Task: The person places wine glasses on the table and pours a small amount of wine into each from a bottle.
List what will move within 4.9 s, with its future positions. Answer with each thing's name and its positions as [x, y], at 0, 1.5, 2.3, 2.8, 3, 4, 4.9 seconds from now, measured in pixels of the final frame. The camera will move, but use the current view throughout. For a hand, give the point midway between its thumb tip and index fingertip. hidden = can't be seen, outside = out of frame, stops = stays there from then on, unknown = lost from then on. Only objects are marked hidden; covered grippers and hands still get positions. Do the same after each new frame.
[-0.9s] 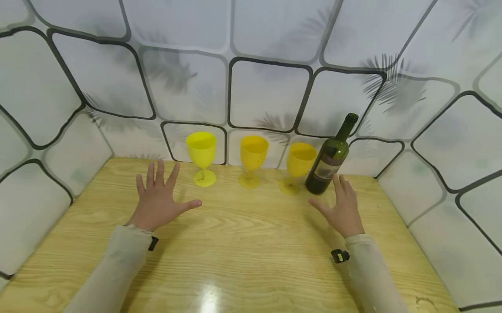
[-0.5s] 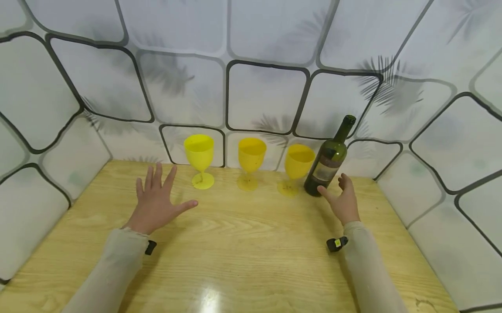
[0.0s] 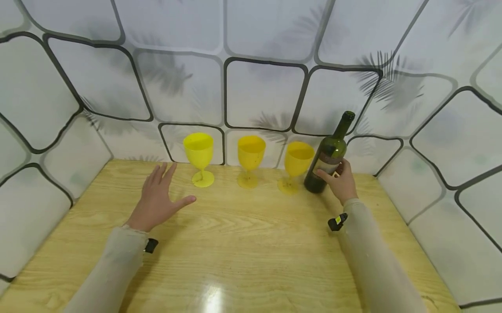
bright yellow plastic goblet: [200, 156] [200, 156] [215, 179] [223, 188] stops
dark green wine bottle: [328, 157] [329, 158] [329, 158] [329, 160] [330, 163] [332, 171] [331, 175]
left hand: [186, 179] [196, 149] [213, 173] [221, 183] [222, 183] [225, 179] [226, 182]
right hand: [327, 162] [326, 165] [326, 163] [326, 167] [326, 169] [327, 179] [325, 182]

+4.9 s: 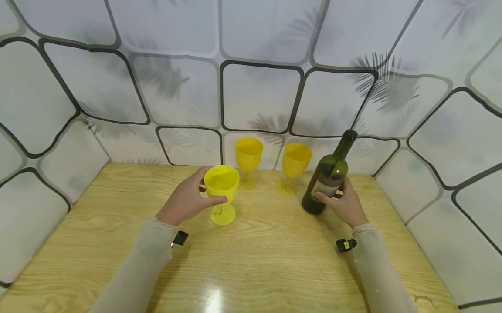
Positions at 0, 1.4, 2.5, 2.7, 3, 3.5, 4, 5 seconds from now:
dark green wine bottle: [329, 177] [316, 185] [314, 190] stops
right hand: [323, 183] [312, 190] [306, 195] [305, 195] stops

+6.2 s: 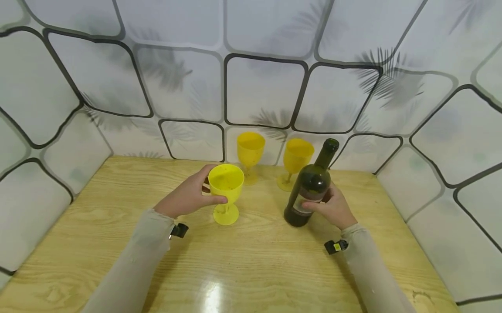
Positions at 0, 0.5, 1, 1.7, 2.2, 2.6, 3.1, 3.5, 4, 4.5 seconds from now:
dark green wine bottle: [311, 186] [309, 185] [305, 184] [300, 184] [297, 185] [296, 184] [292, 184] [289, 184] [290, 178] [292, 176]
right hand: [305, 192] [303, 192] [299, 187] [296, 182] [293, 183] [293, 184] [289, 186] [289, 186] [291, 180] [286, 177]

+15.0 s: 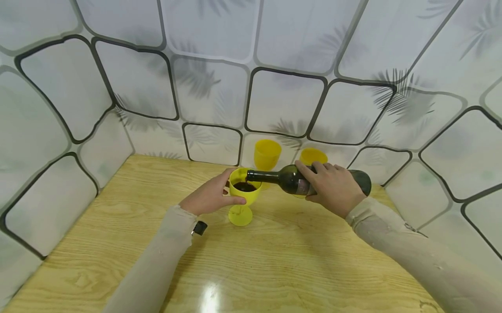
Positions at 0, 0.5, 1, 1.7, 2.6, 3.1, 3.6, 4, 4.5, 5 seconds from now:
dark green wine bottle: [311, 180] [310, 180] [311, 180] [310, 180] [307, 180] [306, 180] [306, 180] [305, 181] [297, 187] [290, 188]
right hand: [300, 183] [300, 183] [300, 183] [300, 183] [297, 182] [296, 183] [296, 183] [295, 184] [289, 188] [285, 187]

